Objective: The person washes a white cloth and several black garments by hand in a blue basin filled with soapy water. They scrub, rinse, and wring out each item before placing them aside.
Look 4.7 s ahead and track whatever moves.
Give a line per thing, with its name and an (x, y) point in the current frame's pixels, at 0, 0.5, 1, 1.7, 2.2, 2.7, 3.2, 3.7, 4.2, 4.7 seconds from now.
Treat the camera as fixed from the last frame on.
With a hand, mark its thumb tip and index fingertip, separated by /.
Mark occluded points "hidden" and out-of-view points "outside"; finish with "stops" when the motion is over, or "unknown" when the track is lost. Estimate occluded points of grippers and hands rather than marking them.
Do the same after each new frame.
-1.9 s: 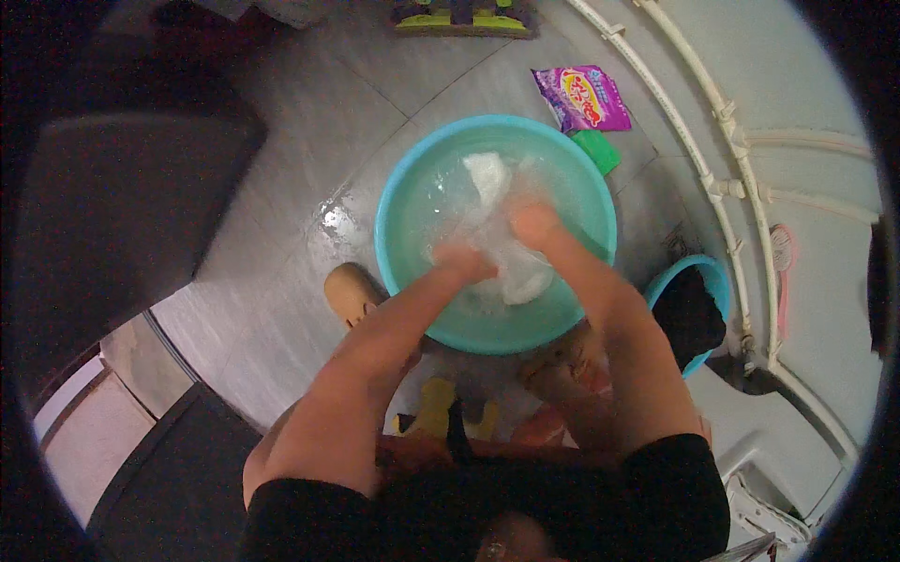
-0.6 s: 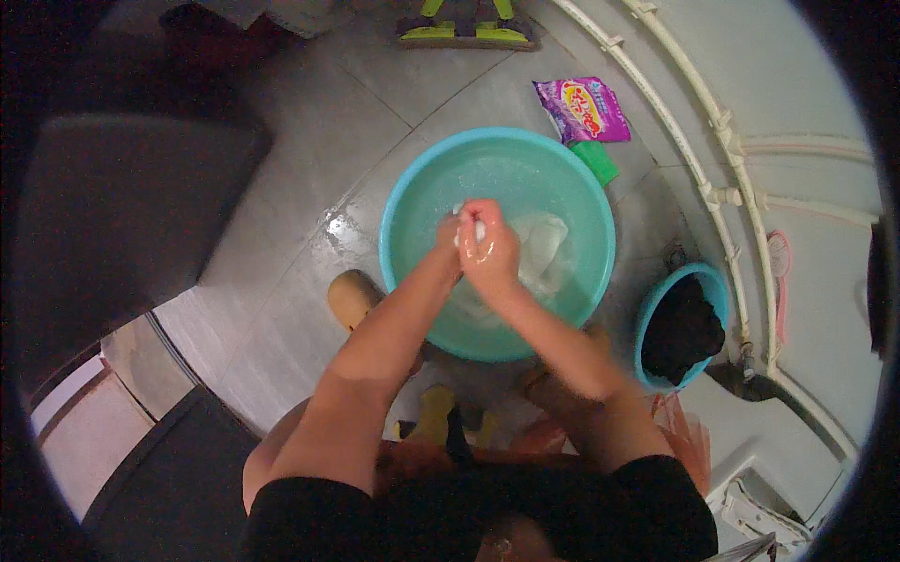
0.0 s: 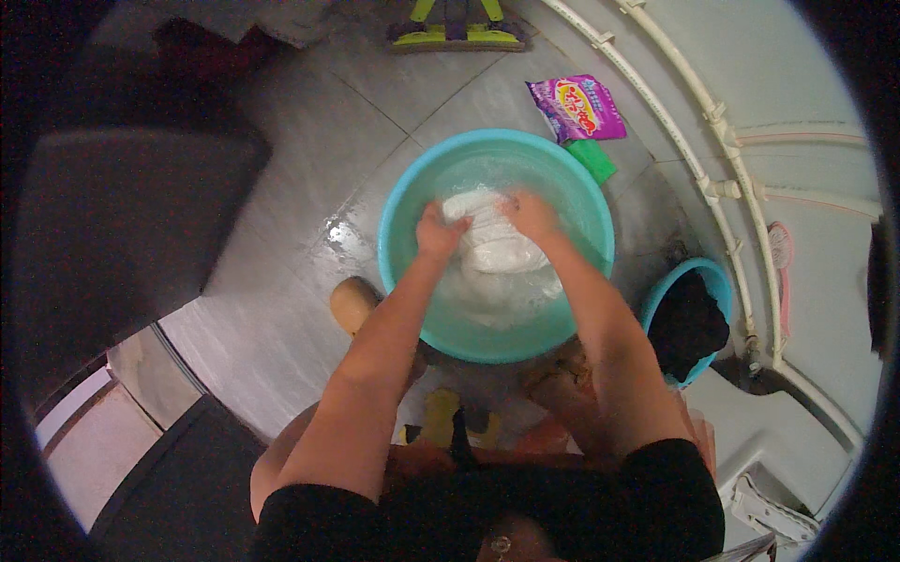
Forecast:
white cloth: (492, 239) (495, 256) (499, 230) (488, 218) (499, 223) (489, 223) (484, 224) (496, 250) (619, 316) (569, 288)
left hand: (466, 220)/(437, 199) (463, 188)/(484, 195) (464, 175)/(453, 187) (469, 219)/(478, 228) (487, 204)/(479, 212) (470, 282)/(470, 264) (449, 264)/(451, 257) (415, 225)/(421, 215) (423, 237)/(442, 188) (546, 257)/(524, 230)
right hand: (501, 205)/(508, 195) (470, 215)/(482, 194) (528, 195)/(541, 172) (499, 223)/(529, 200) (527, 186)/(538, 181) (516, 285)/(504, 248) (527, 270)/(514, 255) (579, 265)/(578, 240) (827, 321)/(827, 265) (681, 237)/(650, 217)

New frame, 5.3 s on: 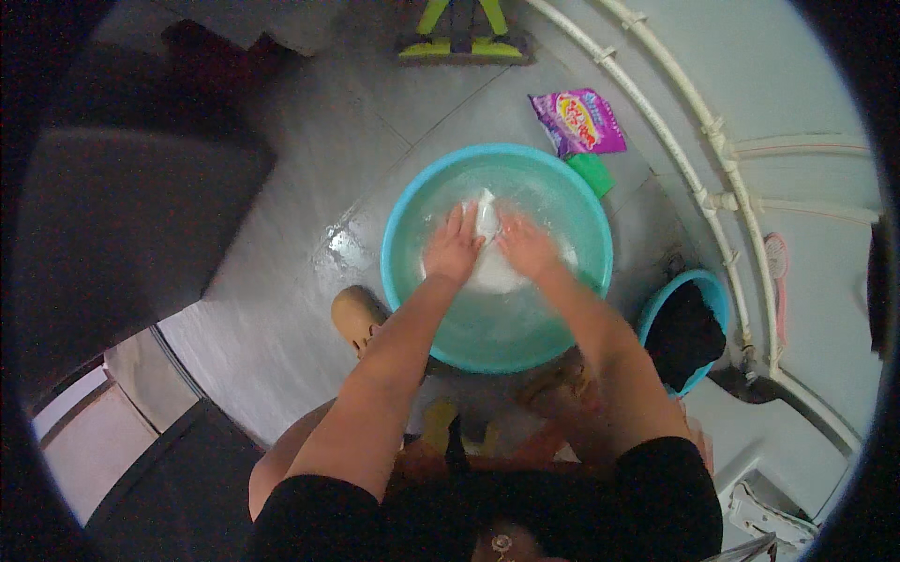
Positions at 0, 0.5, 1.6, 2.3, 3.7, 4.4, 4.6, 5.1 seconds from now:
left hand: (479, 242)/(468, 205) (462, 205)/(468, 209) (459, 231)/(443, 228) (475, 214)/(492, 220) (476, 212)/(486, 216) (465, 229)/(438, 212) (466, 245)/(435, 222) (465, 210)/(481, 212)
right hand: (502, 237)/(503, 204) (496, 223)/(504, 194) (497, 225)/(496, 204) (482, 213)/(490, 199) (486, 221)/(483, 205) (514, 212)/(529, 186) (495, 235)/(496, 203) (451, 275)/(450, 245)

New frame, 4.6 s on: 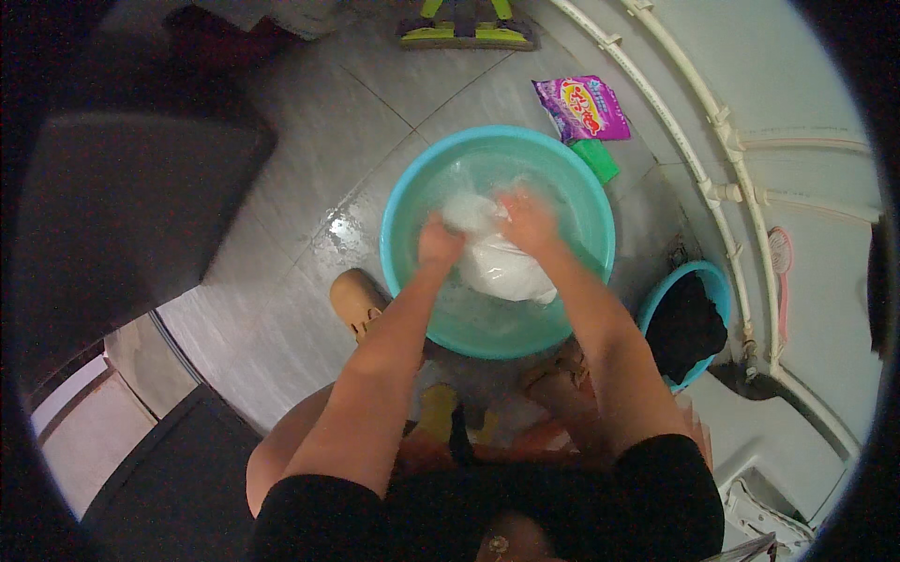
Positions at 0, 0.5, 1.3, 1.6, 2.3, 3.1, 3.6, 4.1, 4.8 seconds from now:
white cloth: (495, 250) (488, 243) (486, 237) (499, 252) (497, 235) (488, 243) (507, 246) (520, 259) (488, 244)
left hand: (470, 231)/(440, 207) (471, 196)/(487, 199) (458, 210)/(437, 203) (475, 219)/(469, 210) (455, 198)/(450, 206) (479, 200)/(494, 205) (483, 193)/(474, 191) (489, 243)/(466, 246) (479, 213)/(496, 215)
right hand: (500, 223)/(503, 190) (455, 260)/(455, 229) (492, 204)/(514, 180) (504, 208)/(520, 181) (504, 184)/(516, 172) (457, 246)/(455, 220) (516, 205)/(518, 197) (503, 236)/(506, 202) (465, 244)/(468, 216)

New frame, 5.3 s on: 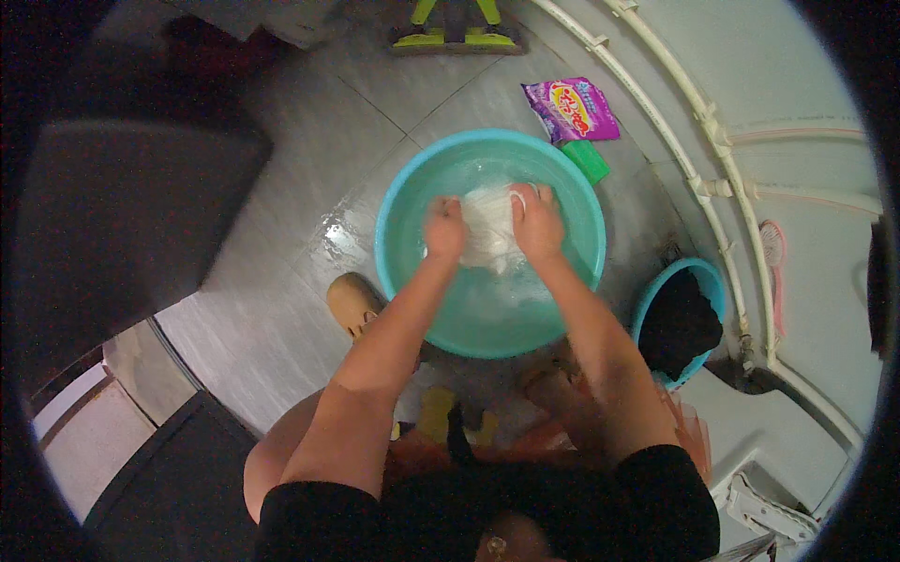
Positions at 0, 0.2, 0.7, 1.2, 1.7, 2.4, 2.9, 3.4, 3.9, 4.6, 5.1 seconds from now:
white cloth: (488, 228) (481, 235) (469, 238) (497, 232) (489, 253) (478, 245) (496, 227) (492, 214) (504, 231) (545, 280) (612, 306)
left hand: (467, 207)/(454, 200) (470, 219)/(443, 205) (467, 196)/(484, 213) (477, 216)/(450, 212) (483, 219)/(468, 215) (483, 215)/(485, 219) (473, 224)/(474, 198) (452, 259)/(468, 228) (437, 206)/(443, 199) (448, 212)/(446, 182) (329, 7)/outside
right hand: (513, 205)/(517, 191) (499, 220)/(502, 197) (446, 242)/(451, 212) (524, 206)/(535, 187) (502, 225)/(510, 195) (485, 209)/(480, 194) (522, 265)/(517, 232) (521, 256)/(513, 233) (572, 254)/(559, 235) (620, 286)/(638, 253) unknown

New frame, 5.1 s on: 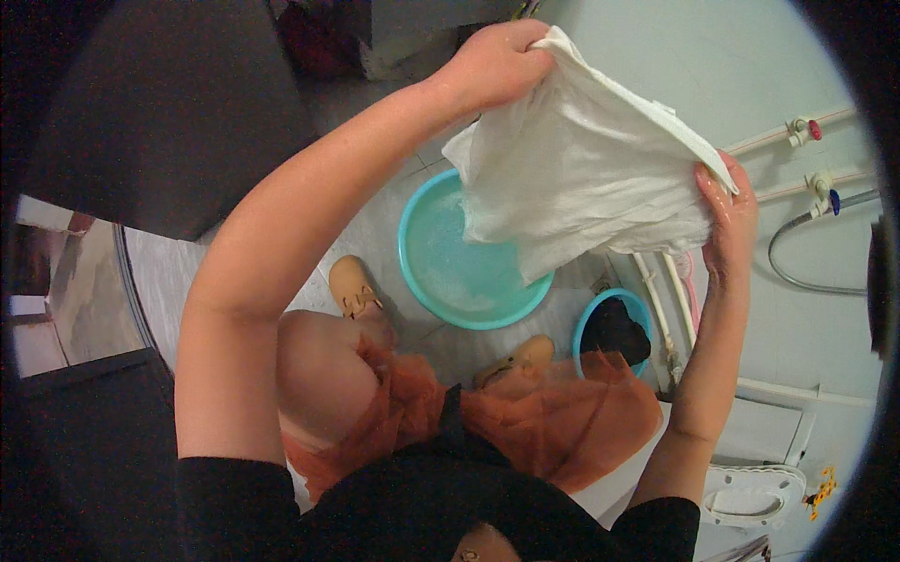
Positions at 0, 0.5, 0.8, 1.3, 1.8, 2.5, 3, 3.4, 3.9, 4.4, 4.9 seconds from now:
white cloth: (584, 162) (471, 238) (465, 236) (478, 237) (536, 210) (516, 228) (514, 242) (512, 226) (480, 240) (491, 250) (487, 245)
left hand: (544, 65)/(554, 58) (454, 240)/(461, 230) (451, 260)/(458, 238) (462, 241)/(459, 237) (499, 216)/(502, 161) (485, 189)/(483, 179) (540, 243)/(536, 229) (527, 230)/(523, 216) (478, 215)/(482, 209) (485, 201)/(505, 206) (492, 219)/(500, 219)
right hand: (692, 172)/(695, 155) (500, 255)/(500, 236) (477, 270)/(474, 247) (484, 259)/(488, 234) (563, 177)/(560, 165) (572, 255)/(573, 253) (526, 233)/(501, 229) (533, 256)/(507, 268) (507, 246)/(491, 238) (527, 243)/(493, 239) (471, 260)/(472, 244)

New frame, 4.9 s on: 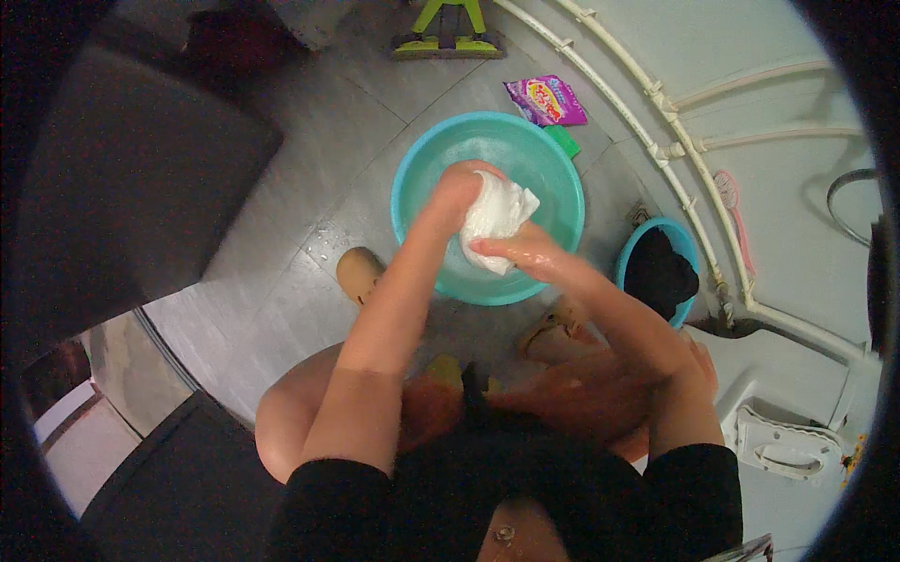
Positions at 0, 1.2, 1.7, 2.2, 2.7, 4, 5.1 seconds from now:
white cloth: (495, 218) (537, 209) (546, 232) (519, 228) (509, 206) hidden hidden
left hand: (495, 183)/(505, 181) (464, 179)/(553, 150) (531, 158)/(550, 173) (540, 203)/(526, 191) (519, 184)/(503, 178) (473, 171)/(484, 170) (482, 155)/(487, 138)
right hand: (478, 246)/(478, 217) (571, 216)/(534, 206) (564, 256)/(534, 220) (490, 261)/(524, 207) (485, 246)/(518, 201) unknown

